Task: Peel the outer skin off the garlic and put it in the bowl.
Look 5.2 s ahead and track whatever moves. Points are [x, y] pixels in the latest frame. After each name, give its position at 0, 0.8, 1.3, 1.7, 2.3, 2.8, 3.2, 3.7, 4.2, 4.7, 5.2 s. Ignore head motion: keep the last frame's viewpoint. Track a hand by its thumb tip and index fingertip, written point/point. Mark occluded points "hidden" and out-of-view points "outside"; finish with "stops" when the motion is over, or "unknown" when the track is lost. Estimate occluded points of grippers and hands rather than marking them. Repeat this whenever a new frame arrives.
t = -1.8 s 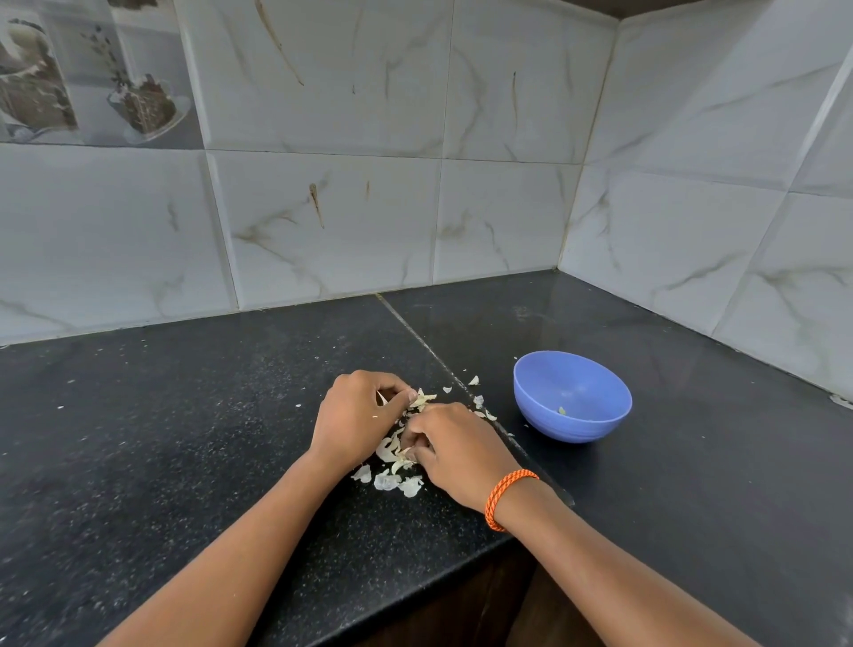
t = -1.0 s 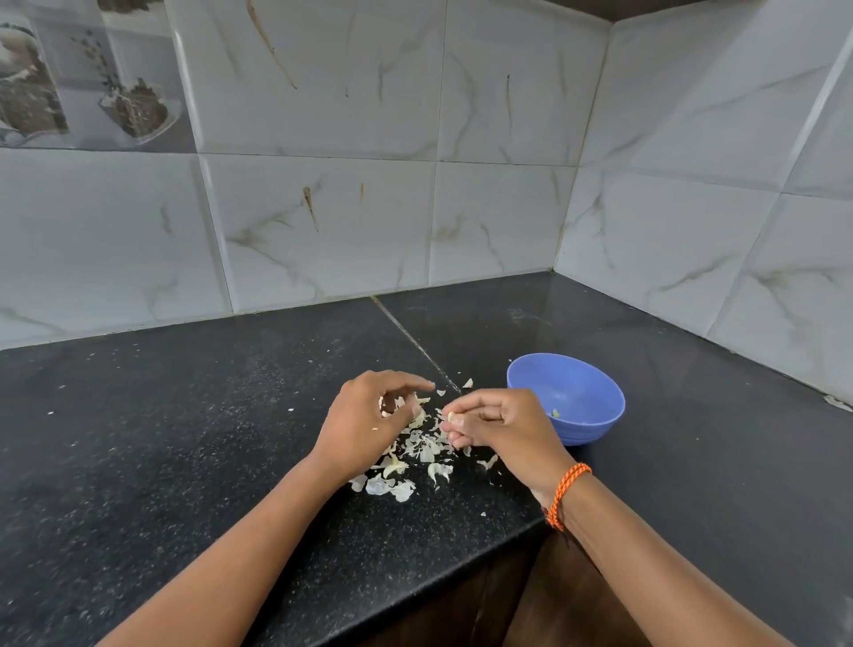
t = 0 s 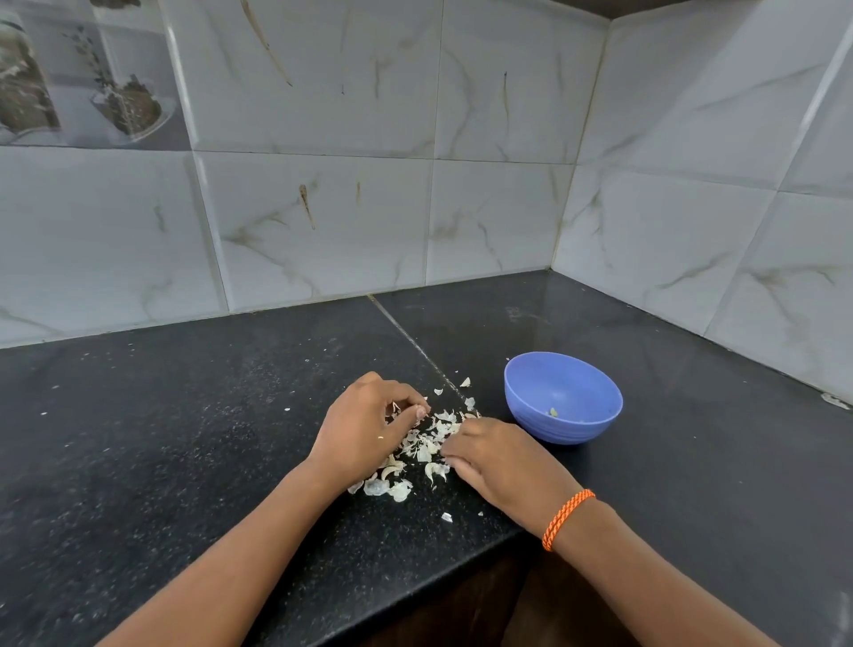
garlic clove: hidden hidden [417, 574] [389, 623] hidden hidden hidden hidden hidden hidden hidden
left hand: [420, 404]/[426, 409] [413, 394]/[419, 396] [427, 412]/[436, 412] [412, 402]/[430, 400] [420, 409]/[431, 413] [413, 405]/[425, 407] [410, 401]/[421, 403] [438, 417]/[443, 411] [435, 409]/[432, 415] [420, 399]/[424, 402] [405, 387]/[419, 366]
right hand: [447, 450]/[441, 451] [477, 411]/[466, 414] [447, 429]/[441, 441] [384, 550]/[373, 551] [447, 452]/[431, 450] [420, 465]/[411, 464] [417, 463]/[415, 455] [445, 412]/[445, 411] [439, 417]/[437, 408] [428, 464]/[424, 471] [438, 410]/[434, 418]

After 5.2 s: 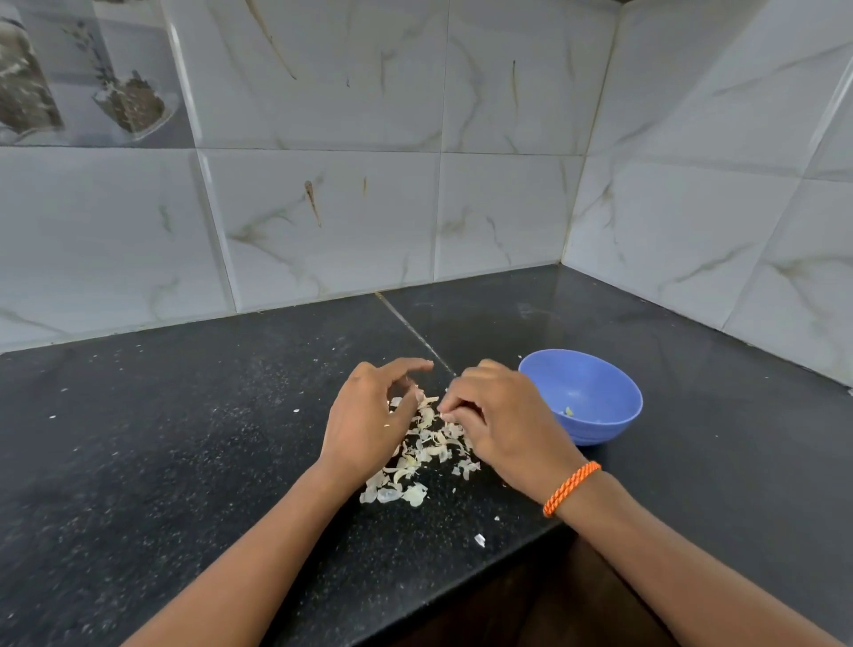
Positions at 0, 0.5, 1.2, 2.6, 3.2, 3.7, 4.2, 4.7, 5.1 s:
garlic clove: [448, 412] [448, 411] [454, 411] [449, 400] [451, 400] [454, 398] [455, 401] [452, 399] [466, 390]
left hand: [417, 387]/[431, 365] [458, 419]/[452, 404] [461, 410]/[454, 405] [449, 392]/[446, 396] [451, 391]/[449, 399] [452, 399]/[449, 406] [445, 398]/[452, 401] [445, 397]/[448, 401] [434, 395]/[435, 405]
right hand: [452, 411]/[448, 419] [455, 405]/[454, 393] [463, 410]/[455, 404] [466, 394]/[455, 391] [451, 401]/[453, 383] [454, 399]/[453, 378] [467, 398]/[458, 390] [454, 402]/[451, 394] [470, 395]/[465, 385]

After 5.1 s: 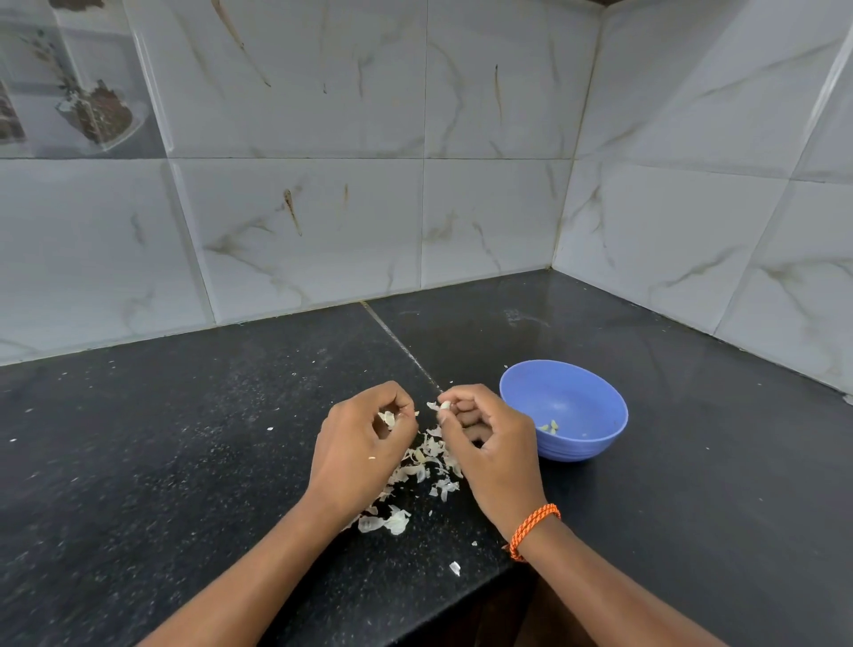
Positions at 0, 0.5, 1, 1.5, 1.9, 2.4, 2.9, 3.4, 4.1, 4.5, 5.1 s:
garlic clove: [443, 407] [434, 407] [428, 414] stops
left hand: [407, 413]/[409, 423] [401, 412]/[409, 405] [421, 417]/[421, 418] [418, 417]/[415, 425] [419, 415]/[414, 427] [423, 418]/[416, 427] [420, 413]/[413, 427] [410, 404]/[403, 421] [421, 422]/[425, 417] [413, 413]/[414, 409] [420, 421]/[422, 414]
right hand: [446, 412]/[441, 402] [444, 410]/[431, 390] [430, 422]/[430, 390] [428, 425]/[428, 421] [436, 420]/[429, 418] [427, 422]/[426, 415] [431, 416]/[429, 413] [444, 413]/[432, 408] [442, 413]/[432, 410] [452, 410]/[428, 404] [441, 420]/[435, 423]

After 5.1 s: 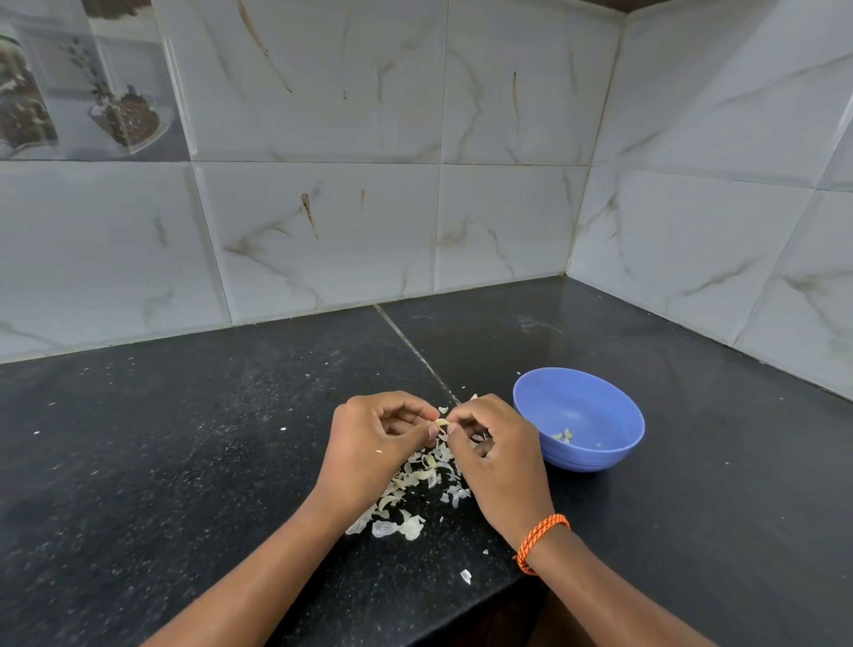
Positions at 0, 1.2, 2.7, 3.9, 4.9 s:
garlic clove: [441, 424] [443, 427] [444, 431] [424, 414] [435, 419]
left hand: [433, 426]/[435, 419] [431, 424]/[437, 419] [438, 437]/[451, 420] [420, 412]/[417, 416] [405, 414]/[424, 410]
right hand: [454, 425]/[448, 429] [455, 426]/[450, 428] [447, 427]/[460, 438] [449, 433]/[444, 430] [448, 421]/[438, 410]

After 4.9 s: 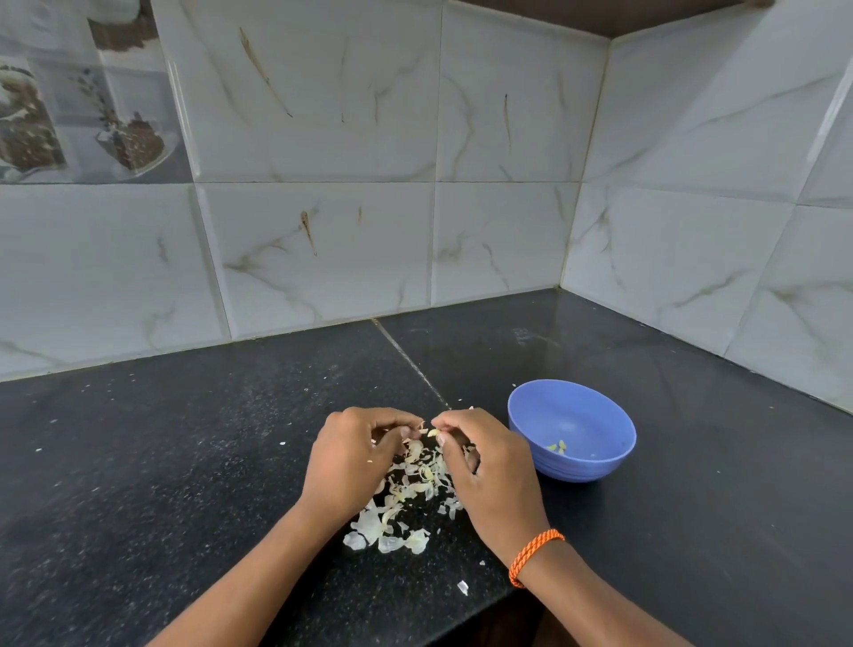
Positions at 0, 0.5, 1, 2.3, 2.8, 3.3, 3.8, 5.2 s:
garlic clove: [432, 432] [510, 394] hidden hidden hidden hidden hidden hidden
left hand: [403, 427]/[421, 423] [406, 436]/[392, 441] [380, 412]/[380, 419] [355, 412]/[368, 415] [413, 434]/[417, 427] stops
right hand: [445, 434]/[435, 423] [521, 388]/[512, 388] [472, 407]/[460, 417] [384, 428]/[385, 432] [418, 433]/[415, 434] [413, 439]/[420, 432] [426, 439]/[419, 421] [443, 433]/[429, 413]

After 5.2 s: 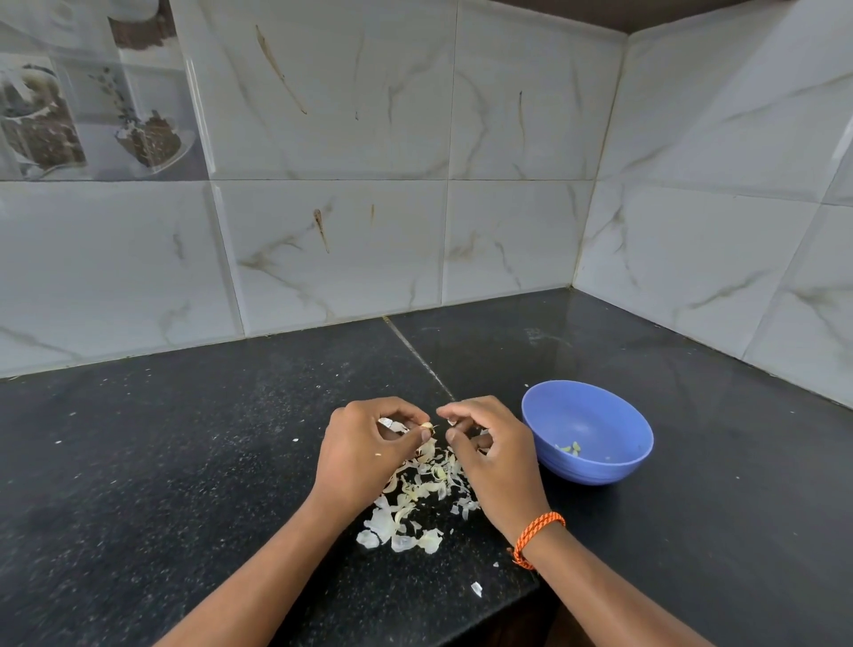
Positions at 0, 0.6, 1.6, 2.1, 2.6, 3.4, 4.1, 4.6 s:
garlic clove: [426, 427] [433, 428] hidden hidden [441, 442] [447, 432] [436, 430] [444, 431]
left hand: [427, 428]/[427, 424] [434, 427]/[428, 431] [380, 405]/[388, 398] [376, 412]/[395, 404] [443, 443]/[444, 431] [450, 436]/[450, 432] [433, 427]/[440, 429] [438, 426]/[451, 423]
right hand: [456, 433]/[442, 412] [446, 429]/[436, 421] [403, 417]/[394, 423] [398, 423]/[390, 427] [451, 439]/[440, 410] [460, 430]/[451, 409] [448, 439]/[439, 415] [451, 436]/[446, 416]

